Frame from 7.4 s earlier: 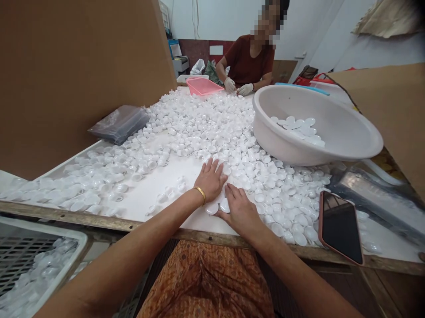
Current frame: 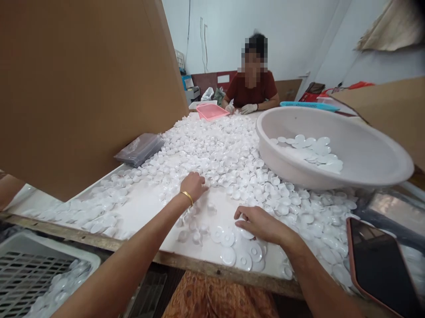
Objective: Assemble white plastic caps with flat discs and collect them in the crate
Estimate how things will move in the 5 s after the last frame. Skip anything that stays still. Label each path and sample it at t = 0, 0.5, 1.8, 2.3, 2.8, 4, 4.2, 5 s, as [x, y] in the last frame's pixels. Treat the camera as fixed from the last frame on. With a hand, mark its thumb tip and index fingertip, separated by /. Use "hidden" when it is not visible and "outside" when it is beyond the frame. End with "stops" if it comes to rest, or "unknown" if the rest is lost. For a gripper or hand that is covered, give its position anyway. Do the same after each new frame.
handful of flat white discs: [242, 246] [230, 246] stops
left hand: [206, 187]/[203, 187] [201, 188]/[202, 197] [199, 193]/[205, 195] [199, 194]/[206, 195] [189, 185]/[195, 185] [195, 189]/[202, 191] [196, 189]/[203, 190] [195, 187]/[202, 186]
right hand: [237, 223]/[236, 222] [237, 220]/[233, 219] [236, 214]/[230, 215] [236, 215]/[230, 215] [235, 216]/[230, 215] [236, 216]/[229, 215] [238, 215]/[231, 211] [217, 202]/[216, 203]

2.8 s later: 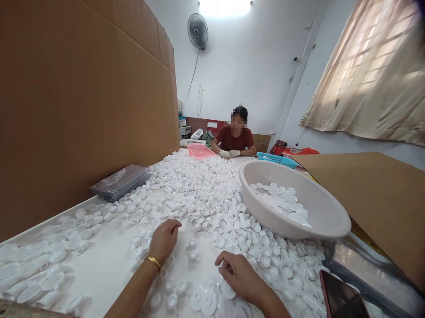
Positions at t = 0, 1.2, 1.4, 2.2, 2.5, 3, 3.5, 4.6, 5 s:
left hand: [175, 227]/[182, 228] [181, 233]/[188, 235] [182, 233]/[189, 235] [182, 230]/[189, 229] [182, 230]/[188, 228] [181, 230]/[188, 229] [192, 246]/[194, 248] [192, 266]/[197, 266] [191, 271]/[199, 264]
right hand: [223, 269]/[216, 268] [224, 269]/[216, 268] [225, 268]/[218, 263] [205, 250]/[204, 252] [198, 258]/[195, 258] [195, 262]/[192, 262] [196, 263]/[193, 264] [199, 260]/[194, 259] [200, 263]/[195, 257]

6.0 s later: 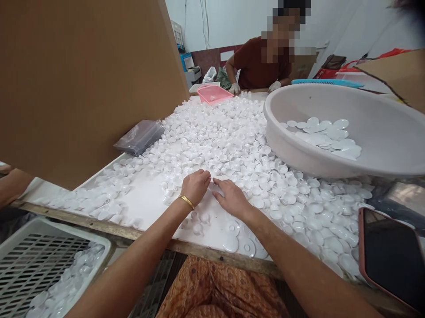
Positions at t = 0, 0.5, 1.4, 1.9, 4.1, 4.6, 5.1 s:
left hand: [208, 177]/[209, 181] [208, 185]/[211, 187] [214, 194]/[216, 194] [214, 195]/[216, 197] [220, 210]/[223, 204] [239, 229]/[237, 226] unknown
right hand: [214, 191]/[212, 180] [216, 190]/[215, 176] [217, 193]/[216, 188] [217, 195]/[213, 183] unknown

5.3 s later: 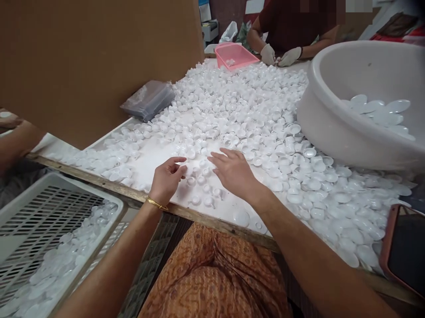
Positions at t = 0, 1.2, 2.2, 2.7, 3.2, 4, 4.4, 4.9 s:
left hand: [188, 166]/[188, 159] [204, 162]/[205, 158] [209, 174]/[217, 173] [216, 181]/[222, 173] unknown
right hand: [216, 168]/[209, 159] [218, 173]/[217, 162] [215, 170]/[218, 166] [216, 174]/[208, 169] [218, 179]/[213, 172] [226, 172]/[216, 164] [245, 156]/[239, 150] [251, 153]/[244, 147]

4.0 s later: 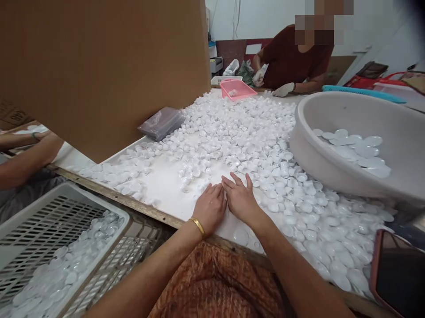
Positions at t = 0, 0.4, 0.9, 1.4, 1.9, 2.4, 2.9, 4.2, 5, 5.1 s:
left hand: [226, 201]/[228, 192] [208, 175]/[210, 169] [215, 174]/[214, 171] [225, 178]/[222, 175] [248, 211]/[249, 209] [214, 174]/[214, 177] [217, 180]/[216, 183] [251, 225]/[249, 218] [203, 180]/[202, 185] [204, 182]/[203, 187]
right hand: [229, 192]/[220, 184] [246, 179]/[240, 172] [251, 176]/[245, 170] [244, 185]/[240, 176] [244, 181]/[239, 174] [227, 190]/[225, 180] [222, 192]/[221, 183] [250, 170]/[244, 167] [213, 197]/[209, 185] [212, 198]/[209, 186]

